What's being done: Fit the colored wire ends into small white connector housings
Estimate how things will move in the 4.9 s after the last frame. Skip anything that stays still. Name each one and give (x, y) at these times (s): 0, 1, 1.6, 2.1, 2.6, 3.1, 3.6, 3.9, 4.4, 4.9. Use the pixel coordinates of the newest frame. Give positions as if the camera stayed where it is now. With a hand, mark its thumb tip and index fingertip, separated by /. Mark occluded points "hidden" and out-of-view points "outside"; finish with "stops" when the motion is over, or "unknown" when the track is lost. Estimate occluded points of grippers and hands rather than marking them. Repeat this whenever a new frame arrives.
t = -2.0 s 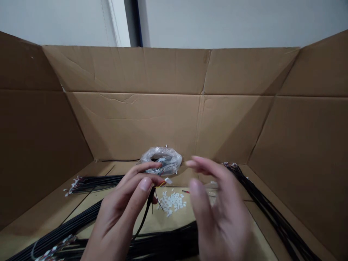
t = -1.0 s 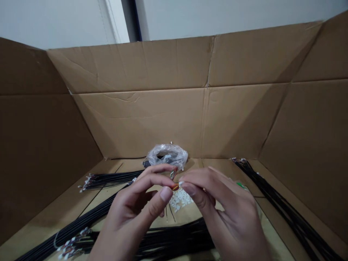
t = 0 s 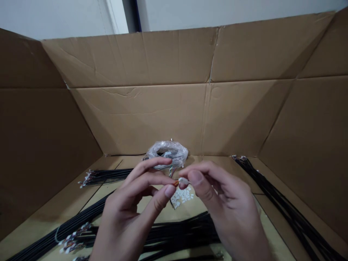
black cable with colored wire ends and a white connector: (173, 184) (171, 184) (168, 188) (159, 195) (158, 193) (163, 193) (162, 187) (161, 190) (166, 184) (162, 185)
left hand: (169, 184)/(175, 193) (173, 191)/(178, 203) (170, 185)/(170, 181) (158, 182)/(157, 165) (160, 177)/(155, 165) (171, 190)/(152, 204) (165, 185)/(167, 200) (167, 188)/(154, 185) (164, 184)/(157, 188) (169, 180)/(180, 179)
right hand: (187, 169)/(180, 184) (185, 171)/(178, 175) (185, 174)/(181, 181) (181, 181)/(180, 186) (188, 191)/(192, 211) (194, 186)/(199, 200) (192, 185)/(194, 199) (193, 184)/(196, 197) (193, 178)/(194, 189) (190, 176)/(191, 188)

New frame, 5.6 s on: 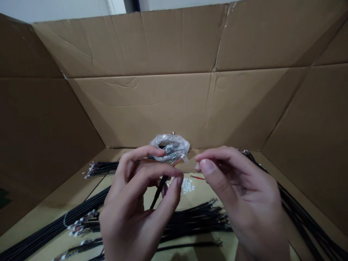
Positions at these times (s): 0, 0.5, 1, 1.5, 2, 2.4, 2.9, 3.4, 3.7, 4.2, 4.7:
black cable with colored wire ends and a white connector: (163, 182) (163, 188) (163, 185) (164, 193) (165, 194) (164, 182) (162, 183) (162, 184) (162, 183) (151, 204) (151, 203)
left hand: (174, 172)/(183, 177) (175, 178)/(185, 186) (175, 179)/(185, 186) (174, 182)/(180, 197) (177, 184)/(188, 198) (170, 185)/(179, 196) (168, 185)/(178, 194) (167, 187)/(178, 194) (166, 181)/(179, 190) (170, 187)/(181, 193) (168, 185)/(180, 189)
right hand: (200, 160)/(195, 167) (186, 163)/(186, 169) (186, 170)/(189, 182) (200, 171)/(204, 183) (188, 171)/(189, 186) (184, 174)/(193, 191) (186, 174)/(195, 189) (186, 175)/(195, 192) (185, 177)/(192, 192) (184, 177)/(194, 196) (180, 183)/(191, 196)

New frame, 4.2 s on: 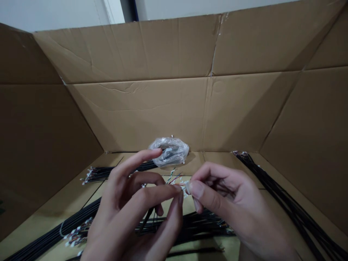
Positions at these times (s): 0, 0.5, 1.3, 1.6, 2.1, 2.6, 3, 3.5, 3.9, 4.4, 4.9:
black cable with colored wire ends and a white connector: (150, 210) (150, 209) (163, 191) (167, 188) (164, 180) (163, 178) (167, 179) (157, 197) (160, 195) (157, 189) (148, 201)
left hand: (169, 192)/(180, 197) (167, 190)/(179, 194) (170, 195)/(178, 179) (156, 187)/(175, 178) (159, 182)/(166, 172) (160, 184)/(166, 174) (155, 182)/(173, 195) (162, 184)/(178, 192) (165, 188)/(178, 197) (164, 181)/(177, 183) (162, 179)/(173, 179)
right hand: (182, 182)/(193, 201) (179, 188)/(190, 200) (187, 167)/(189, 181) (188, 165)/(190, 179) (189, 181)/(197, 169) (172, 199)/(172, 206) (187, 170)/(185, 183) (193, 170)/(190, 184) (186, 167)/(186, 172) (181, 164)/(182, 171) (180, 161)/(181, 167)

